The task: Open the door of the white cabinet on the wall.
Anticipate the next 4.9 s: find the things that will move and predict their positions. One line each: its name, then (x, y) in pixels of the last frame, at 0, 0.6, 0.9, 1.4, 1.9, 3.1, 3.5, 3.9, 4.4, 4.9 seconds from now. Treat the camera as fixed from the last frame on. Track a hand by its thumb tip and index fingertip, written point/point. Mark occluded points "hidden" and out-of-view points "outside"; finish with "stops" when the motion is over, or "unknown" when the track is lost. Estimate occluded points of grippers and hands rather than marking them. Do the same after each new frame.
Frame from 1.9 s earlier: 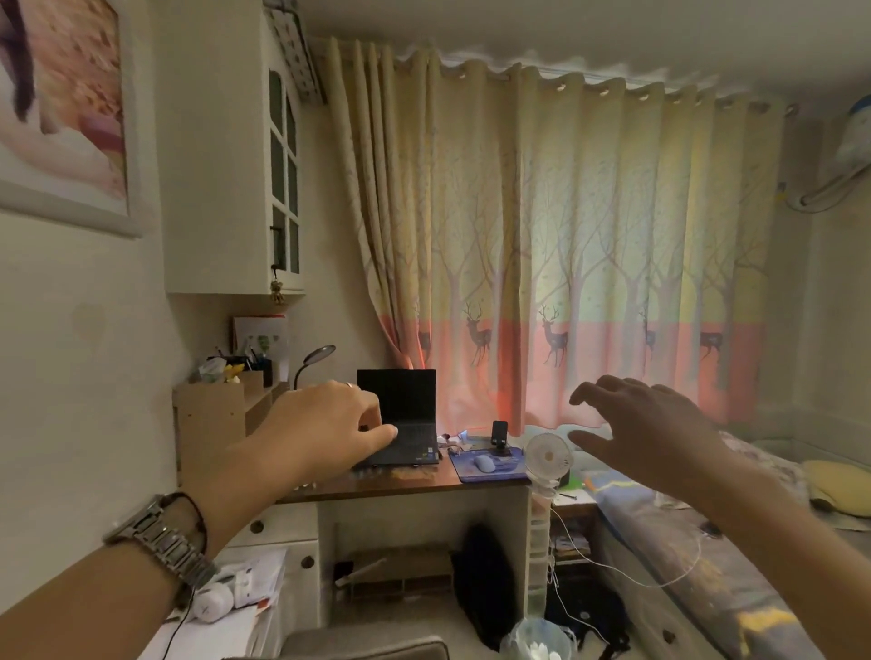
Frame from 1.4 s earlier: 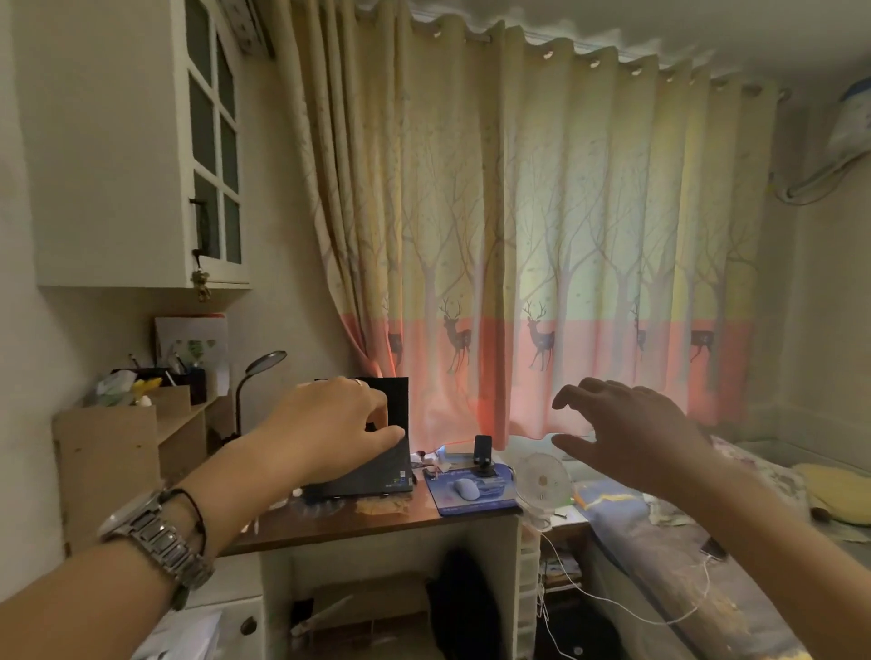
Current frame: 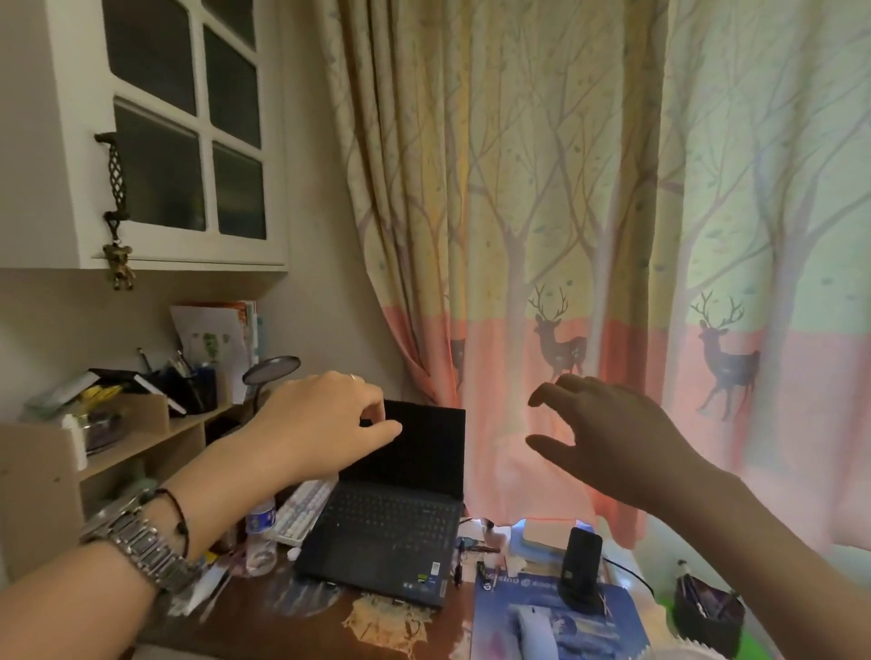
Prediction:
white cabinet door with glass panes: (191, 129) (191, 129) (191, 129) (191, 129) (191, 129) (169, 130) (182, 133) (227, 142) (282, 150) (299, 163)
left hand: (411, 417)/(391, 415) (355, 322)/(341, 323) (330, 307)/(315, 311) (272, 286)/(250, 289) (189, 272)/(171, 276) (107, 236)/(89, 201) (147, 238)/(125, 197) (222, 242)/(201, 195) (269, 235)/(263, 201) (315, 238)/(310, 207)
right hand: (517, 426)/(515, 386) (417, 324)/(418, 304) (389, 309)/(386, 288) (317, 288)/(312, 272) (228, 267)/(224, 242) (120, 206)/(121, 180) (157, 208)/(160, 182) (230, 212)/(232, 186) (297, 215)/(297, 192) (310, 243)/(312, 206)

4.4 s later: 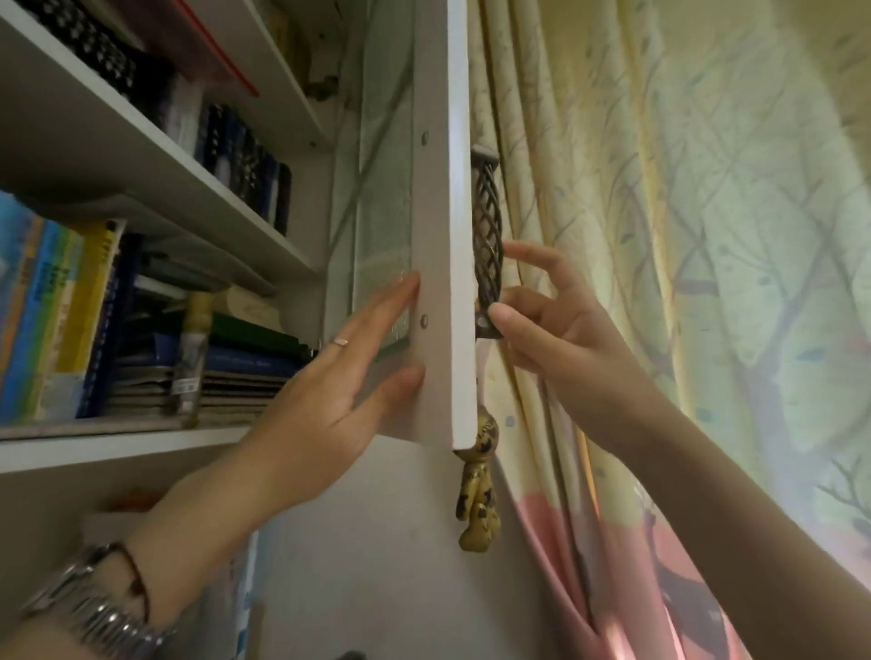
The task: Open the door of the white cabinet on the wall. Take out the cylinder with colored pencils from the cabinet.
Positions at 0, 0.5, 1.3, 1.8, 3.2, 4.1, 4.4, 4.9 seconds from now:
white cabinet door with glass panes: (401, 197) (436, 220) (453, 252) (463, 248) (336, 276) stops
blue cylinder of colored pencils: (8, 259) (8, 259) (8, 259) (8, 259) (8, 259) outside outside (152, 329)
left hand: (426, 360)/(418, 263) (531, 368)/(519, 289) (612, 385)/(600, 326) (615, 386)/(607, 335) outside outside outside outside
right hand: (493, 307)/(493, 249) (546, 383)/(545, 281) (637, 389)/(641, 330) (638, 389)/(640, 340) (158, 420)/(150, 358) outside/(5, 239) outside (92, 359)/(203, 270)

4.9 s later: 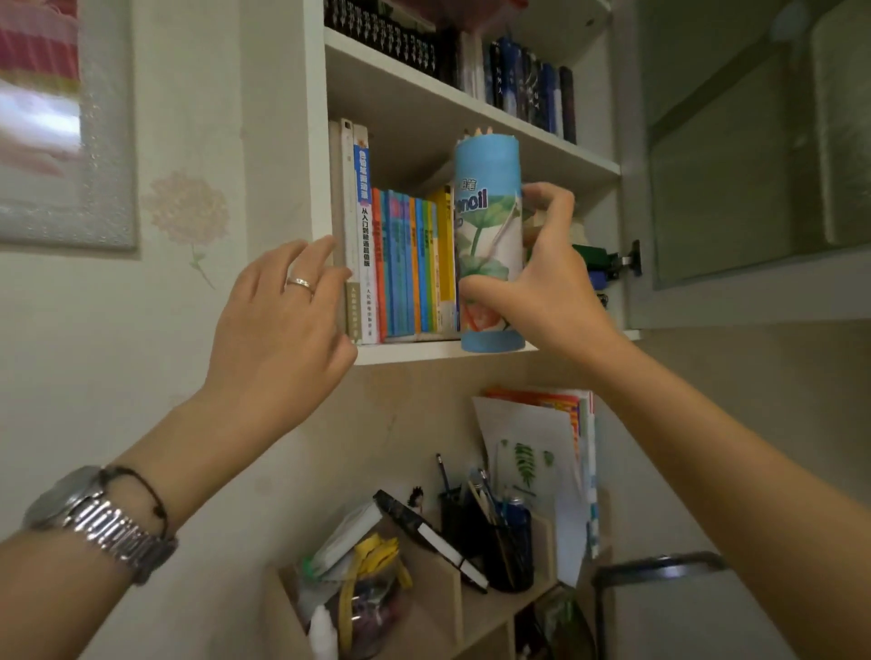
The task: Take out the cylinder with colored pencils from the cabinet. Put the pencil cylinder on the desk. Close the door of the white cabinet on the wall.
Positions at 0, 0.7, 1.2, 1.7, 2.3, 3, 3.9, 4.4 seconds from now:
blue cylinder of colored pencils: (490, 242) (748, 503) outside outside outside outside outside hidden
left hand: (331, 333)/(327, 279) (552, 472)/(541, 426) outside outside outside outside outside outside
right hand: (458, 280)/(512, 195) (672, 507)/(747, 392) outside outside outside outside outside outside

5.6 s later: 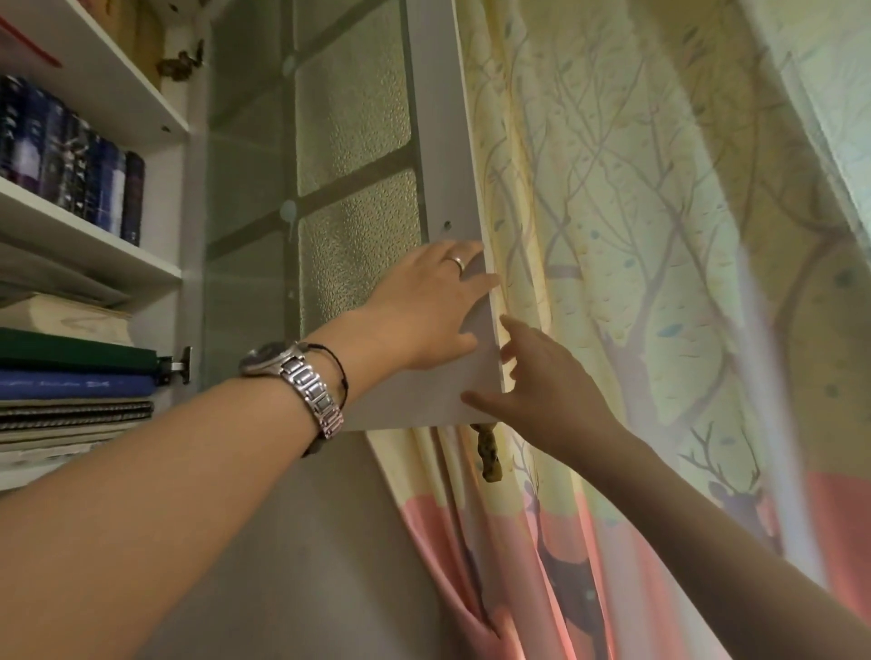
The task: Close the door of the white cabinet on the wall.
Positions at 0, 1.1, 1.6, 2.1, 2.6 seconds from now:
white cabinet door with glass panes: (340, 197) (164, 159) outside outside outside
left hand: (481, 326)/(508, 256) (137, 261)/(156, 163) outside outside outside
right hand: (459, 386)/(490, 319) (79, 368)/(166, 252) outside outside outside

